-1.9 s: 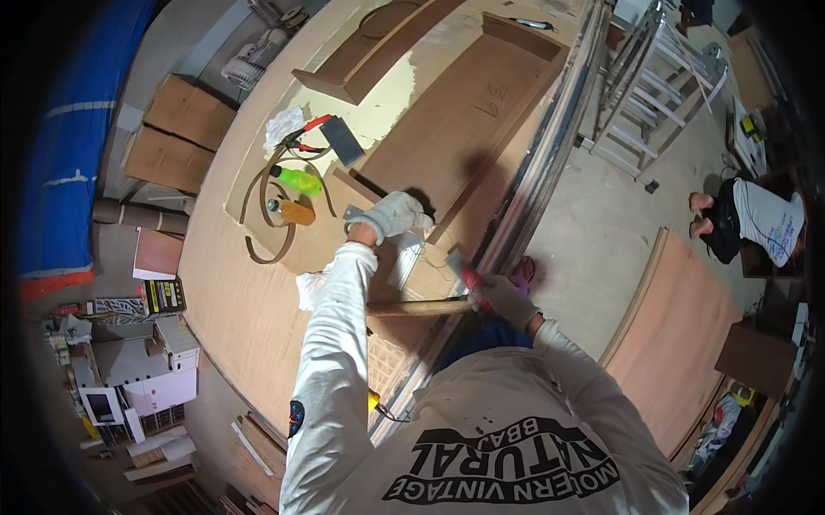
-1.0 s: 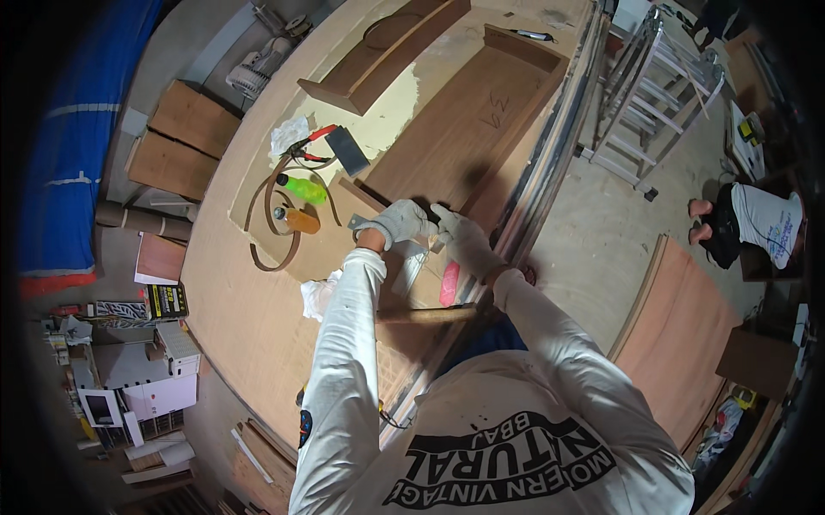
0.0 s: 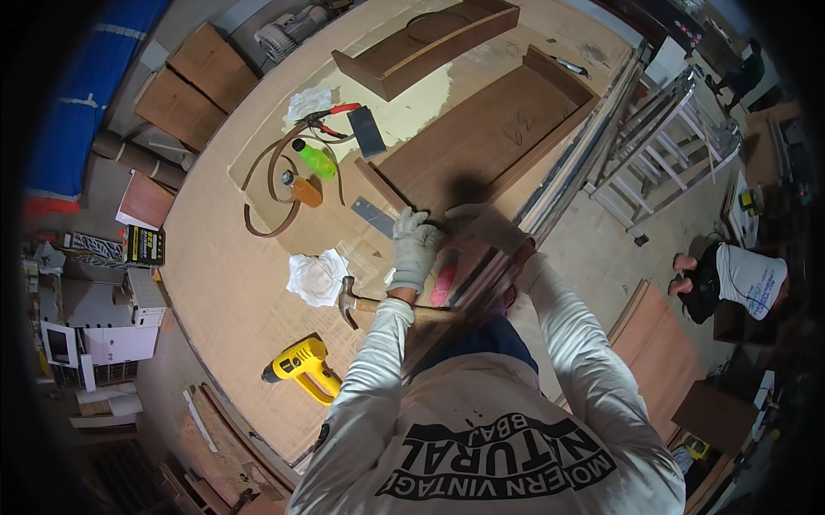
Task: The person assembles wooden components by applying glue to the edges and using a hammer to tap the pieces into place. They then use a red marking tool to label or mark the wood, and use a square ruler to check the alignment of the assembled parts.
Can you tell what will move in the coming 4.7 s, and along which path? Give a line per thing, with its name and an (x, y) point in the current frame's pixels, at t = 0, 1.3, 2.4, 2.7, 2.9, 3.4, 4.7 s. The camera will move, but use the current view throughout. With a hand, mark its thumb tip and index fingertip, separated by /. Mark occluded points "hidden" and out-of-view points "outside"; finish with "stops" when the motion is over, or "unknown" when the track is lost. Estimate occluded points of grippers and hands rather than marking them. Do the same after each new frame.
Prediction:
left hand: (438, 237)/(435, 231) (442, 242)/(430, 239) (387, 304)/(381, 310) (379, 330)/(371, 338) (373, 323)/(357, 322) (441, 255)/(442, 255) (432, 254)/(431, 261)
right hand: (455, 229)/(445, 222) (441, 238)/(436, 235) (441, 225)/(435, 228) (436, 228)/(434, 225) (438, 234)/(437, 229) (441, 234)/(444, 233) (459, 213)/(449, 213)

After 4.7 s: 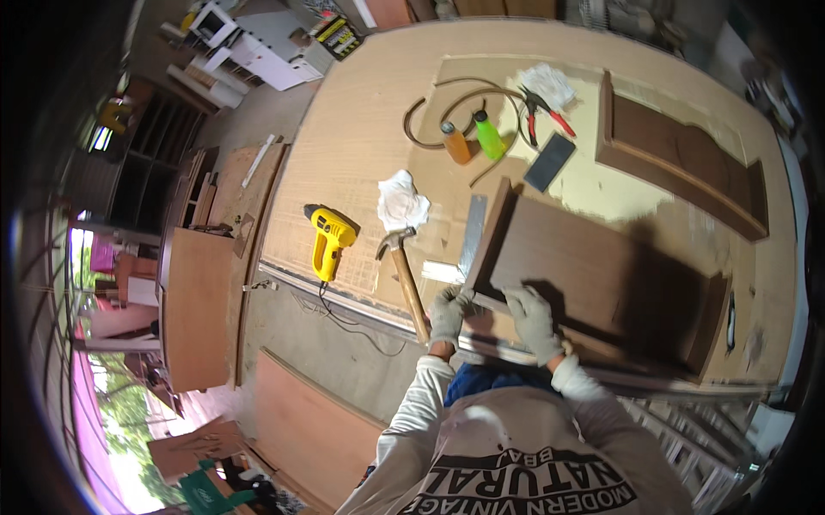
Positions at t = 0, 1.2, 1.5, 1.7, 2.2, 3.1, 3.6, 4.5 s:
claw hammer with wooden handle: (407, 281) (398, 281) (481, 245) (575, 347) (579, 378) (491, 302) (489, 309) (502, 308)
stained white cloth: (402, 203) (402, 203) (406, 203) (417, 198) (463, 227) (481, 270) stops
left hand: (471, 289)/(467, 290) (395, 240)/(401, 235) (398, 196)/(395, 191) (408, 202)/(391, 206) (440, 235)/(434, 226) (469, 289)/(464, 277) stops
right hand: (511, 298)/(507, 289) (394, 284)/(395, 286) (459, 284)/(464, 265) (533, 372)/(540, 356) (552, 399)/(557, 387) (496, 330)/(499, 300) (497, 340)/(499, 313) (509, 339)/(511, 313)

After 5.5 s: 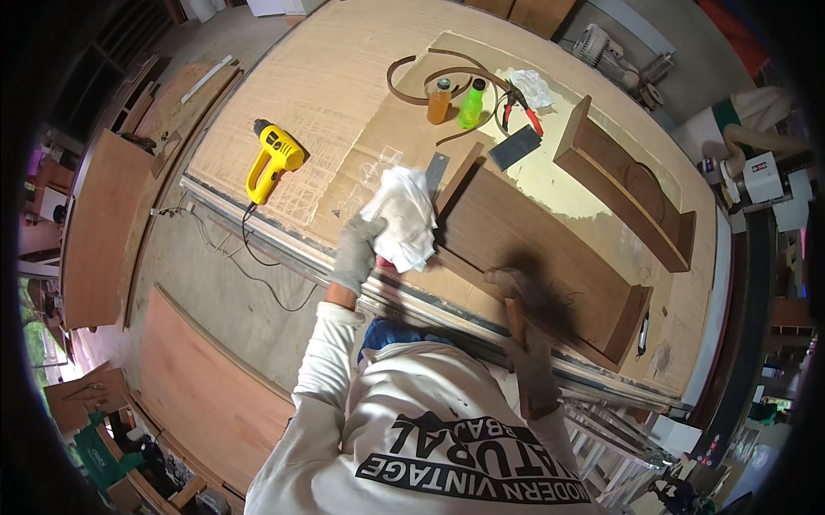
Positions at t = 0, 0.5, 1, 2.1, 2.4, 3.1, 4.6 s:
claw hammer with wooden handle: (516, 317) (443, 262) (441, 257) (457, 260) (494, 288) (470, 285) (445, 257)
stained white cloth: (402, 216) (421, 228) (419, 231) (404, 223) (330, 210) (431, 247) (427, 244)
left hand: (381, 220)/(379, 203) (413, 240)/(402, 220) (407, 241)/(399, 222) (388, 225)/(381, 208) (321, 214)/(321, 192) (418, 256)/(413, 240) (415, 248)/(412, 237)
right hand: (506, 342)/(509, 324) (447, 290)/(455, 256) (445, 287)/(452, 252) (456, 282)/(463, 252) (486, 304)/(495, 275) (463, 313)/(480, 278) (449, 285)/(457, 253)

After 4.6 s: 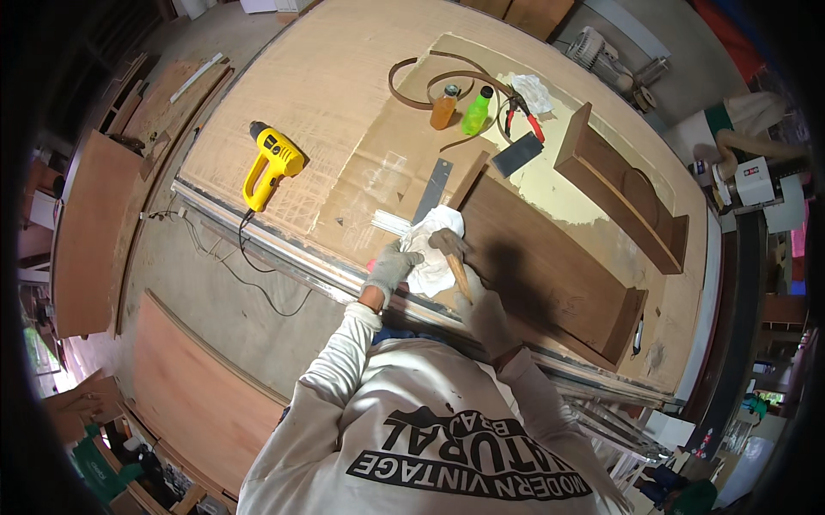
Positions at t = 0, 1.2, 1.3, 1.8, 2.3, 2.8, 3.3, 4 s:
claw hammer with wooden handle: (456, 268) (510, 326) (508, 325) (497, 346) (499, 330) (484, 299) (441, 274) (469, 286)
stained white cloth: (432, 251) (376, 141) (376, 141) (376, 141) (398, 140) (426, 241) (431, 236) (423, 208)
left hand: (422, 256)/(418, 245) (404, 241)/(406, 233) (391, 228)/(386, 216) (367, 157)/(347, 162) (358, 124)/(366, 124) (397, 252)/(398, 252) (414, 257)/(413, 247) (399, 191)/(402, 184)
right hand: (460, 295)/(467, 264) (499, 354)/(512, 325) (498, 354)/(511, 324) (483, 373)/(501, 338) (485, 359)/(502, 330) (476, 328)/(489, 292) (448, 309)/(455, 273) (461, 317)/(473, 288)

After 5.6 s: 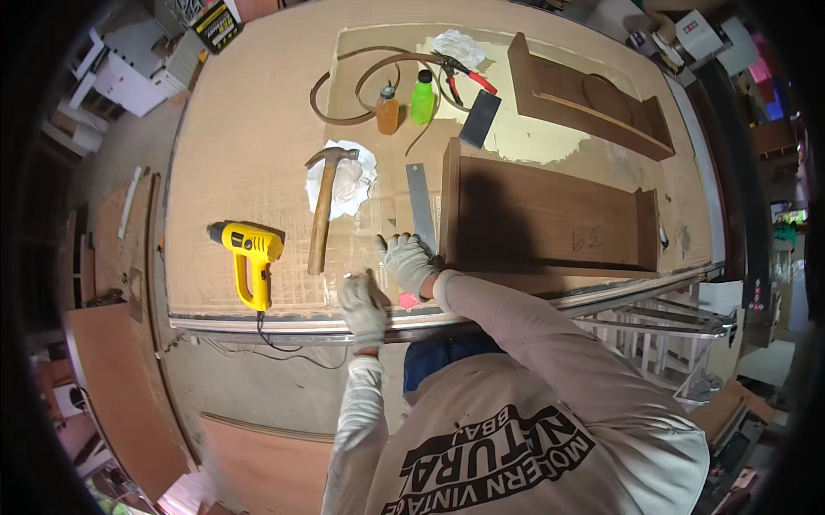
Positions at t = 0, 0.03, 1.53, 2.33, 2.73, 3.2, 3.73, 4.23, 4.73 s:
metal try square: (421, 216) (421, 217) (577, 375) (521, 420) (508, 416) (506, 402) (458, 338) (397, 272) (419, 226)
left hand: (377, 294)/(367, 273) (386, 305)/(378, 282) (422, 395)/(418, 392) (412, 401)/(403, 395) (475, 368)/(481, 366) (414, 316)/(419, 318) (462, 365)/(468, 367) (406, 221)/(415, 203) (453, 243)/(478, 246)
right hand: (396, 259)/(382, 237) (392, 260)/(377, 237) (578, 338)/(573, 329) (523, 359)/(514, 340) (516, 395)/(513, 371) (541, 365)/(534, 339) (526, 376)/(537, 343) (479, 318)/(494, 290) (470, 261)/(482, 242)

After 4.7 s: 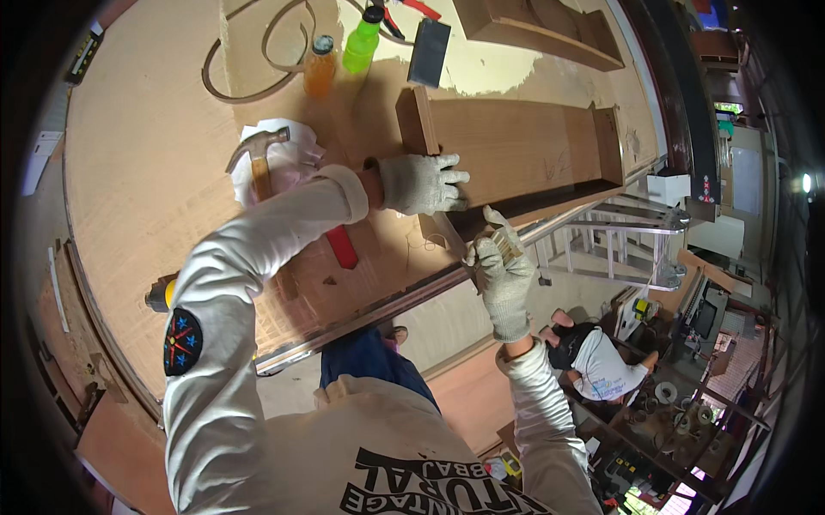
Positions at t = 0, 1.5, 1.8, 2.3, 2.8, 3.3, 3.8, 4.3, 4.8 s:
metal try square: (458, 245) (454, 259) (444, 261) (499, 354) (533, 293) (541, 275) (529, 274) stops
left hand: (434, 206)/(463, 202) (439, 213)/(439, 211) (436, 211)/(440, 210) (439, 253)/(426, 218) (444, 272)/(425, 251) (391, 262)/(382, 264) (441, 228)/(416, 212) (313, 261)/(305, 251) (417, 239)/(395, 216)
right hand: (486, 241)/(488, 212) (470, 275)/(473, 249) (473, 279)/(475, 254) (545, 348)/(537, 326) (572, 258)/(553, 245) (569, 238)/(560, 236) stops

